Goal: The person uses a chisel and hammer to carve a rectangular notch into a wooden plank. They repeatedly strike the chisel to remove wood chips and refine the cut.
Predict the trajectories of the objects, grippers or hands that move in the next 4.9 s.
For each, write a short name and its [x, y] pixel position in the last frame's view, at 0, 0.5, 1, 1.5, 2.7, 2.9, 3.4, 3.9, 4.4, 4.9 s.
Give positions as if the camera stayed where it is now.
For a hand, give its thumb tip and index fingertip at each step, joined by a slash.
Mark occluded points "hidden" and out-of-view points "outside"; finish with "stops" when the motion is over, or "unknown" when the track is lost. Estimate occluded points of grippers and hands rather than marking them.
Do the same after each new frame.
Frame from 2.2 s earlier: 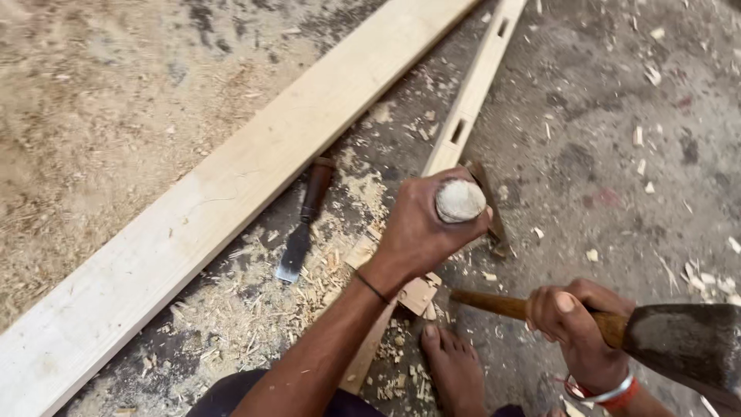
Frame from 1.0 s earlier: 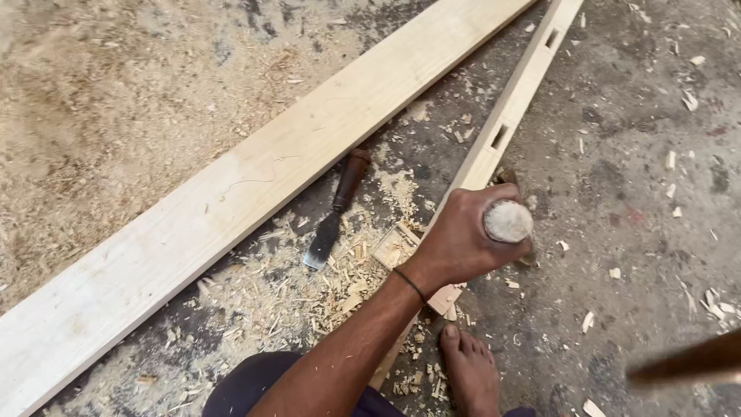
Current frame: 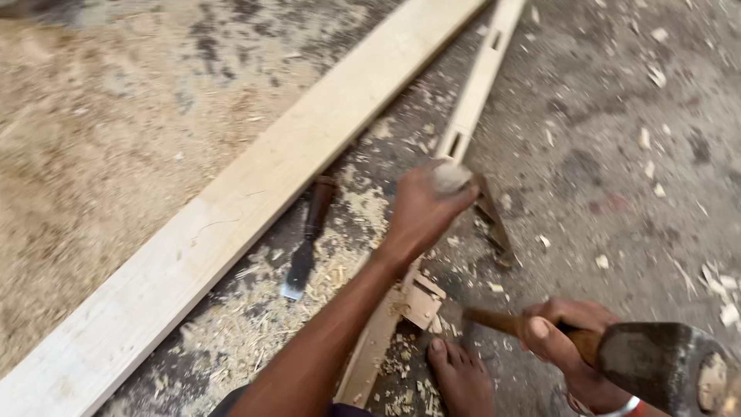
chisel with pale round wooden handle: [450, 180] [444, 232] [477, 247] [457, 239] [448, 269] [440, 316] [441, 213] [467, 226] stops
adze-style hammer with wooden handle: [608, 351] [617, 376] [658, 346] [570, 264] [537, 248] [615, 302] [649, 359] [663, 353] [691, 305] [702, 272]
left hand: [474, 189]/[466, 182] [484, 232]/[476, 231] [515, 253]/[502, 246] [502, 250]/[496, 227] [477, 286]/[471, 268] [483, 306]/[469, 288] [474, 222]/[467, 214] [498, 240]/[487, 226] [497, 245]/[487, 231] [497, 251]/[485, 230]
right hand: [535, 324]/[545, 347] [540, 337]/[551, 360] [567, 323]/[549, 316] [522, 303]/[519, 290] [511, 285]/[505, 277] [550, 307]/[552, 314] [585, 322]/[585, 352] [594, 320]/[594, 347] [454, 341]/[464, 337] [460, 344]/[470, 337]

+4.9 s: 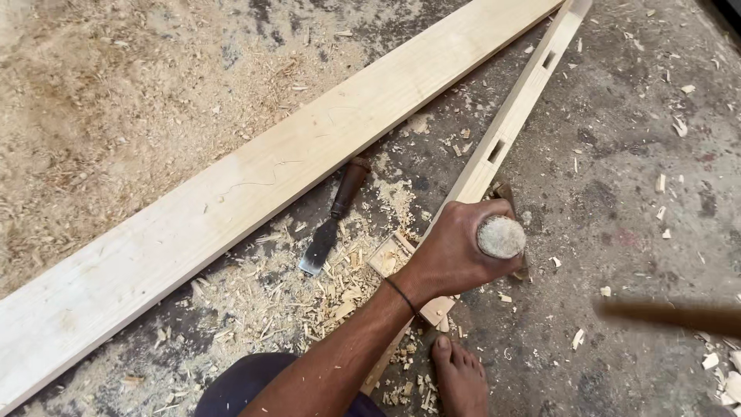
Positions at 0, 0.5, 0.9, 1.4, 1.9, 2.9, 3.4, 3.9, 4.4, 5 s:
chisel with pale round wooden handle: [500, 236] [500, 232] [489, 215] [488, 219] [495, 238] [518, 246] [504, 244] [500, 252] [477, 288] [444, 217]
adze-style hammer with wooden handle: [689, 317] [641, 316] [653, 389] [662, 390] [654, 391] [703, 287] [697, 370] [630, 245] [572, 298] [657, 377]
left hand: [523, 262]/[515, 240] [528, 248]/[525, 227] [523, 235]/[514, 226] [527, 231]/[517, 230] [533, 251]/[522, 246] [545, 271]/[536, 246] [534, 269]/[524, 246] [525, 279]/[518, 243] [490, 311]/[497, 290] [485, 233]/[473, 231]
right hand: [447, 348]/[455, 344] [576, 310]/[578, 323] [594, 343]/[590, 372] [604, 344]/[590, 372] [595, 341]/[589, 372] [446, 341]/[448, 340] [445, 338]/[452, 337] [456, 338]/[456, 335] [539, 315]/[542, 308] [604, 334]/[593, 357]

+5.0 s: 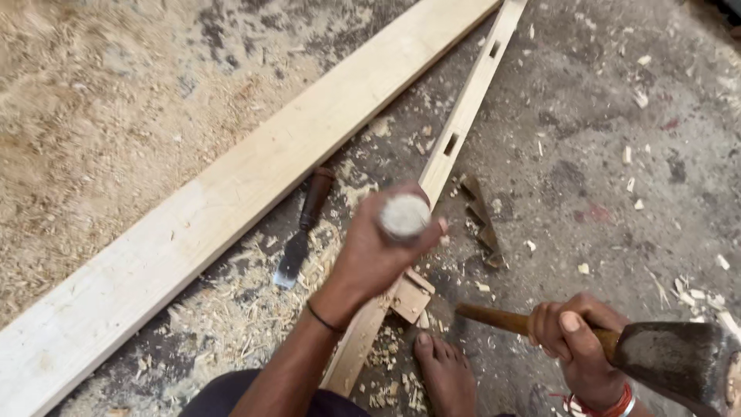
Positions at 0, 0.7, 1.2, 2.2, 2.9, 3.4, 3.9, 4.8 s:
chisel with pale round wooden handle: [404, 217] [409, 220] [416, 225] [436, 237] [440, 216] [464, 227] [457, 256] [413, 202]
adze-style hammer with wooden handle: [623, 349] [629, 351] [625, 354] [664, 304] [693, 292] [685, 213] [534, 238] [616, 331]
left hand: [444, 228]/[433, 227] [447, 233]/[436, 228] [454, 240]/[446, 229] [467, 259]/[461, 235] [466, 239]/[462, 220] [482, 253]/[474, 232] [479, 272]/[481, 231] [452, 197]/[437, 209]
right hand: [569, 313]/[563, 337] [582, 318]/[569, 340] [579, 320]/[568, 344] [486, 314]/[482, 311] [437, 349]/[438, 323] [436, 323]/[438, 305] [518, 275]/[523, 266] [575, 312]/[571, 333]

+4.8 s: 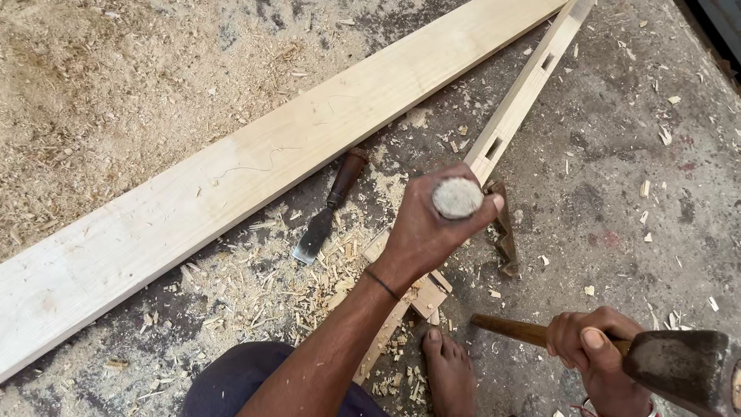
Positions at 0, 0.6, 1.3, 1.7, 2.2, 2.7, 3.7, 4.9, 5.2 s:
chisel with pale round wooden handle: [456, 198] [470, 204] [455, 192] [454, 192] [438, 186] [425, 187] [466, 216] [488, 284] [483, 249]
adze-style hammer with wooden handle: [631, 354] [636, 353] [635, 353] [636, 356] [634, 351] [614, 193] [582, 238] [597, 294] [602, 360]
left hand: [500, 200]/[478, 209] [506, 222]/[495, 203] [496, 209]/[483, 205] [492, 207]/[481, 205] [477, 202]/[465, 181] [467, 205]/[458, 170] [503, 234]/[496, 213] [506, 304]/[514, 279] [527, 256]/[507, 255]
right hand: [594, 331]/[583, 350] [602, 327]/[591, 348] [604, 327]/[587, 346] [605, 330]/[590, 347] [585, 319]/[585, 341] [564, 232]/[583, 244] [545, 266]/[554, 255] [562, 317]/[565, 301] [569, 330]/[572, 347]

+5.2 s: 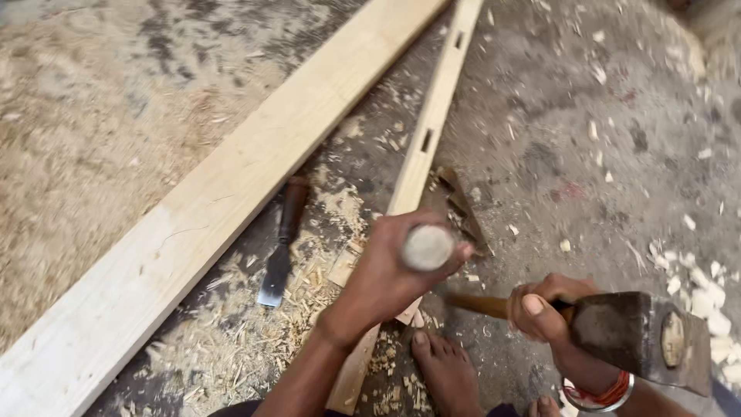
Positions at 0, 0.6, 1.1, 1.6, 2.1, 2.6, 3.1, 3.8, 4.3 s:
chisel with pale round wooden handle: [427, 248] [372, 263] [401, 304] [415, 284] [420, 268] [421, 181] [423, 248] [435, 265] [426, 201]
adze-style hammer with wooden handle: [579, 320] [548, 331] [592, 385] [588, 356] [645, 342] [572, 260] [591, 278] [641, 297] [582, 301]
left hand: [469, 243]/[452, 247] [427, 270]/[408, 277] [449, 306]/[430, 304] [454, 290]/[443, 287] [451, 276]/[438, 266] [461, 190]/[445, 186] [455, 267]/[447, 247] [464, 284]/[455, 265] [463, 210]/[446, 207]
right hand: [542, 298]/[549, 313] [418, 357]/[419, 355] [534, 332]/[544, 350] [413, 342]/[417, 333] [419, 326]/[426, 318] [515, 285]/[535, 298] [545, 291]/[560, 304] [432, 346]/[434, 335] [523, 309]/[523, 310]

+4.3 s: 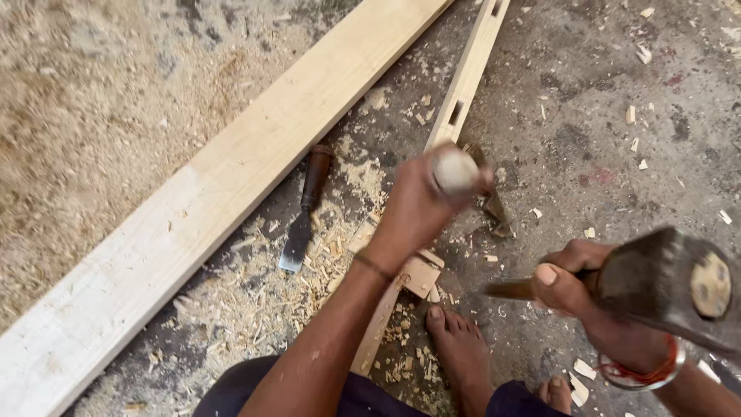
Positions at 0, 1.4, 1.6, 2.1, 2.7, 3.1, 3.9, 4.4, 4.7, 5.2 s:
chisel with pale round wooden handle: [454, 173] [428, 143] [434, 139] [428, 132] [397, 132] [429, 201] [437, 125] [431, 157] [432, 150] [439, 122]
adze-style hammer with wooden handle: [608, 284] [598, 290] [595, 281] [583, 299] [598, 302] [619, 304] [625, 301] [630, 304] [631, 303] [643, 309]
left hand: [492, 183]/[474, 180] [452, 151]/[447, 151] [455, 146]/[451, 139] [454, 139]/[438, 156] [438, 144]/[423, 143] [466, 180]/[450, 177] [466, 129]/[456, 138] [464, 148]/[445, 136] [458, 149]/[446, 147] [468, 121]/[455, 127]
right hand: [545, 288]/[545, 290] [546, 272]/[553, 299] [542, 263]/[549, 289] [531, 284]/[539, 304] [545, 282]/[558, 308] [561, 278]/[572, 309] [570, 276]/[577, 306] [574, 280]/[580, 311] [572, 277]/[583, 310] [577, 282]/[587, 315]

